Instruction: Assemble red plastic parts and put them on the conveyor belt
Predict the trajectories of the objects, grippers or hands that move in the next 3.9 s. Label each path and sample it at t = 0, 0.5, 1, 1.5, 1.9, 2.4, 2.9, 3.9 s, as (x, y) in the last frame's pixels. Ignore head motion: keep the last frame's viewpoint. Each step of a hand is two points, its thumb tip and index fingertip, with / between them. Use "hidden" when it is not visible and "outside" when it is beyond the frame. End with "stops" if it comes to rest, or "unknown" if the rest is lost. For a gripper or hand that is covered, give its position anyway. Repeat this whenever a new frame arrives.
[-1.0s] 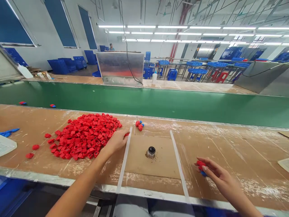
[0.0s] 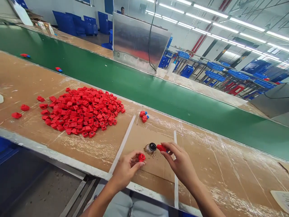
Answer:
red and blue plastic assembly: (162, 148) (154, 149) (155, 150) (161, 157) (152, 169) (147, 170) (147, 168) (153, 170)
red plastic cap: (142, 157) (143, 160) (143, 161) (145, 164) (146, 166) (145, 168) stops
left hand: (145, 162)/(145, 159) (145, 165)/(146, 162) (146, 166)/(146, 162) (146, 170)/(149, 164) (148, 174)/(151, 167) (147, 174)/(151, 170) (145, 173)/(149, 173) (145, 172)/(148, 172)
right hand: (163, 150)/(161, 145) (158, 151)/(154, 148) (159, 150)/(156, 147) (165, 153)/(161, 151) (156, 170)/(155, 163) (152, 172)/(149, 170) (151, 173)/(147, 173) (151, 172)/(148, 173)

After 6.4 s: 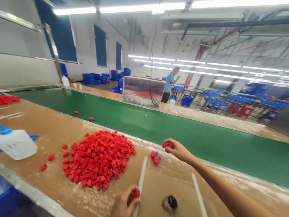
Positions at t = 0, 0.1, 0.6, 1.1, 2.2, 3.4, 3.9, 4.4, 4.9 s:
red and blue plastic assembly: (166, 146) (189, 165) outside (185, 216) (182, 211) outside outside outside outside
red plastic cap: hidden (141, 195) outside outside outside outside outside outside outside
right hand: (165, 149)/(162, 144) (181, 161)/(177, 157) (201, 215)/(196, 207) (188, 212)/(185, 208) (189, 206)/(186, 203) outside outside outside outside

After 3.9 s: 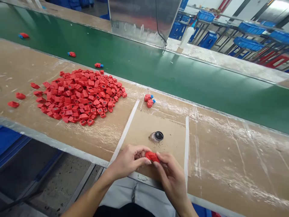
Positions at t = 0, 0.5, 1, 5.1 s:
left hand: (151, 161)/(153, 157) (146, 161)/(148, 163) (150, 158)/(149, 139) (121, 121)/(125, 115)

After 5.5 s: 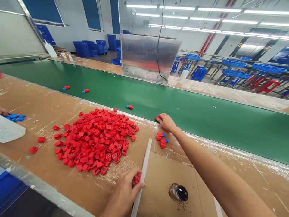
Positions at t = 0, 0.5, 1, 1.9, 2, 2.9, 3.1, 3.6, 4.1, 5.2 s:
red and blue plastic assembly: (158, 119) (214, 171) outside outside outside outside outside outside outside outside
red plastic cap: (137, 178) (155, 185) outside outside outside outside outside outside outside outside
left hand: (142, 183)/(143, 179) (159, 195)/(159, 190) outside outside outside outside outside outside outside outside
right hand: (157, 118)/(157, 118) (208, 159)/(201, 157) outside/(228, 206) (202, 206)/(198, 198) (201, 206)/(198, 198) (200, 208)/(198, 201) (201, 209)/(198, 202) (200, 208)/(198, 203) (201, 207)/(197, 201) (210, 209)/(201, 196)

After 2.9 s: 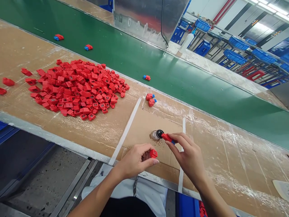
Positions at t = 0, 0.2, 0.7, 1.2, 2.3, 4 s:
red and blue plastic assembly: (168, 138) (168, 138) (166, 138) (167, 138) (174, 140) (163, 156)
left hand: (159, 162)/(155, 160) (159, 162)/(155, 160) (159, 161)/(155, 160) (158, 162)/(158, 157) (156, 159)/(157, 152) (155, 157)/(157, 161)
right hand: (167, 141)/(167, 137) (167, 141)/(166, 137) (167, 141)/(166, 138) (168, 140)/(166, 137) (174, 139)/(170, 134) (162, 160)/(159, 157)

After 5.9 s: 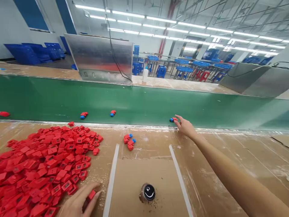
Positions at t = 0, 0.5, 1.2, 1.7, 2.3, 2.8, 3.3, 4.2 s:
red and blue plastic assembly: (173, 119) (188, 128) (219, 201) (184, 213) (162, 216) outside outside outside
red plastic cap: hidden (104, 197) (101, 205) outside outside outside outside outside
right hand: (176, 121)/(177, 118) (185, 126)/(187, 125) (215, 198)/(206, 183) (184, 201)/(175, 190) (165, 203)/(161, 196) (164, 207)/(160, 199) (164, 205)/(158, 196) outside

